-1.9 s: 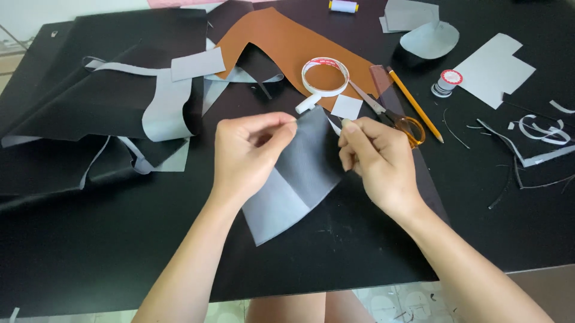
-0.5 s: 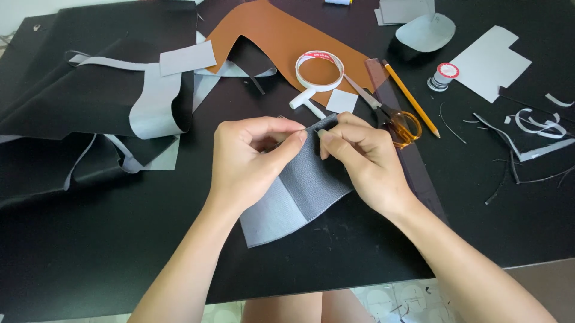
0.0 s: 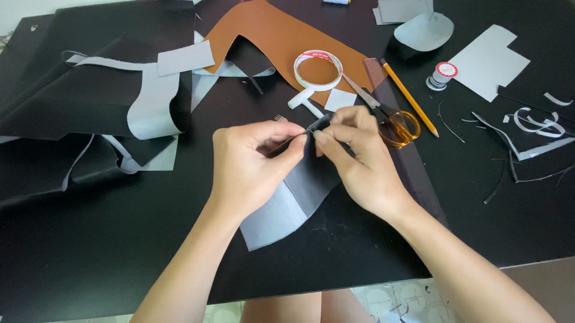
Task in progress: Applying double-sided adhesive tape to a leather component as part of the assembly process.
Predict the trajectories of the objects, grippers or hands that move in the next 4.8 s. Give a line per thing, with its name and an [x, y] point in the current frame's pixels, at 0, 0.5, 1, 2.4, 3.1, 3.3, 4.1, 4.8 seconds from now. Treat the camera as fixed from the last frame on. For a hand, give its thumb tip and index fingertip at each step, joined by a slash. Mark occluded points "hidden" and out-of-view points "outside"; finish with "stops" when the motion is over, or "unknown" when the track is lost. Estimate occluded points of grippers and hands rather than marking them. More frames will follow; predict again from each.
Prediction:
left hand: [304, 137]/[304, 132] [307, 143]/[314, 151] [298, 129]/[299, 133] [303, 131]/[305, 124] [304, 132]/[308, 126] [311, 136]/[308, 128] [308, 130]/[311, 133] [300, 131]/[302, 120]
right hand: [324, 134]/[318, 157] [326, 133]/[316, 162] [324, 126]/[310, 156] [325, 131]/[314, 165] [326, 131]/[318, 167] [326, 135]/[319, 170] [326, 125]/[315, 158] [330, 126]/[313, 152]

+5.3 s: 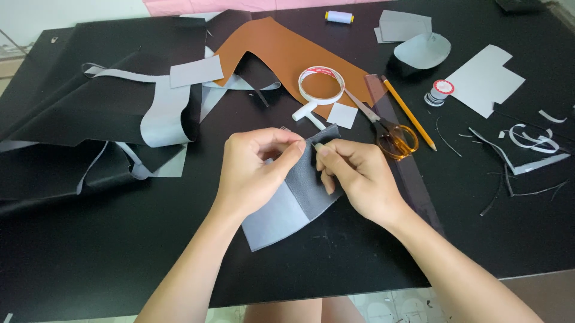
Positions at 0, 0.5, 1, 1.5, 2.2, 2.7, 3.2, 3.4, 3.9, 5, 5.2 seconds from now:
black and grey leather piece: [293, 188] [294, 188] [298, 190] [303, 200] [295, 189] [298, 188] [300, 190] [300, 190] [303, 196] [298, 193] [299, 193]
left hand: [304, 145]/[306, 140] [307, 146]/[308, 142] [313, 149]/[309, 140] [313, 157]/[318, 157] [302, 142]/[303, 134] [307, 148]/[305, 136] [310, 151]/[307, 138] [311, 151]/[308, 137] [305, 152]/[314, 155] [305, 144]/[307, 141] [305, 147]/[308, 143]

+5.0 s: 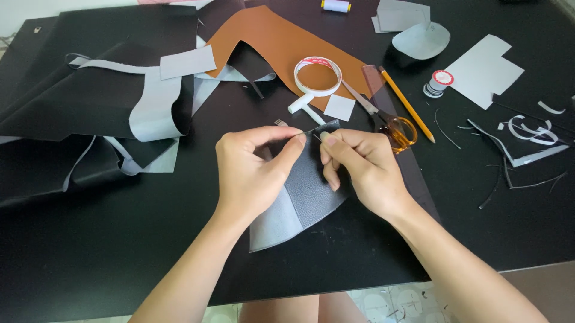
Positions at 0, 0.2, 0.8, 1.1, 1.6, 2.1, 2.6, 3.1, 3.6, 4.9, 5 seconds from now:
black and grey leather piece: [295, 188] [296, 188] [295, 187] [296, 184] [295, 187] [294, 187] [297, 186] [306, 191] [296, 184] stops
left hand: [302, 137]/[305, 134] [302, 140]/[305, 136] [306, 141]/[307, 132] [300, 139]/[304, 127] [305, 145]/[309, 134] [306, 147]/[309, 135] [310, 147]/[308, 135] [318, 145]/[323, 148] [304, 134]/[302, 131] [309, 139]/[306, 133] [308, 139]/[307, 135]

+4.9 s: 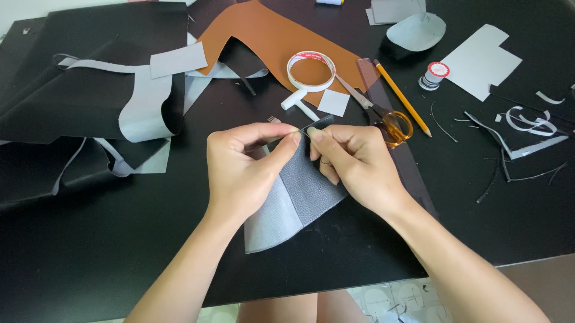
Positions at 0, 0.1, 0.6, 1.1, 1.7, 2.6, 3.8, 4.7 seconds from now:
left hand: [299, 136]/[296, 129] [299, 136]/[297, 132] [306, 139]/[310, 143] [291, 135]/[297, 122] [298, 142]/[297, 128] [307, 145]/[315, 146] [297, 139]/[298, 129] [302, 142]/[311, 150]

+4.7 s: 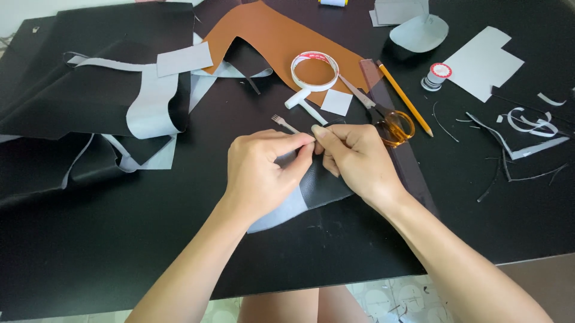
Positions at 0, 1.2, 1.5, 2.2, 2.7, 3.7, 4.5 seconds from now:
black and grey leather piece: [300, 187] [290, 172] [290, 170] [292, 171] [292, 171] [303, 181] [325, 124]
left hand: [307, 140]/[315, 148] [284, 124]/[294, 126] [285, 122]/[294, 121] [290, 125]/[292, 123] [291, 124]/[293, 123] [296, 134]/[303, 143] [305, 143]/[307, 144]

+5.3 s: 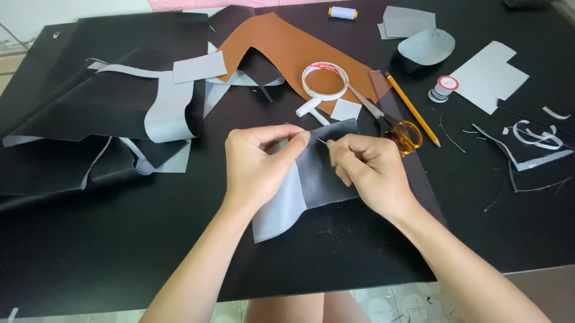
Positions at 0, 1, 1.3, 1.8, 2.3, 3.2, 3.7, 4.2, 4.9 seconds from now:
black and grey leather piece: [301, 178] [308, 182] [308, 182] [312, 183] [321, 184] [305, 179] stops
left hand: [305, 136]/[310, 131] [314, 141]/[314, 132] [314, 143]/[313, 131] [316, 145]/[316, 140] [326, 149]/[329, 145] [310, 139]/[309, 130] [309, 139]/[309, 132] [312, 143]/[308, 134] [309, 144]/[308, 137]
right hand: [333, 142]/[327, 172] [334, 143]/[325, 171] [335, 141]/[326, 169] [336, 137]/[326, 165] [334, 132]/[324, 165] [336, 137]/[326, 165] [333, 143]/[324, 166] [335, 138]/[324, 161] [332, 143]/[322, 162]

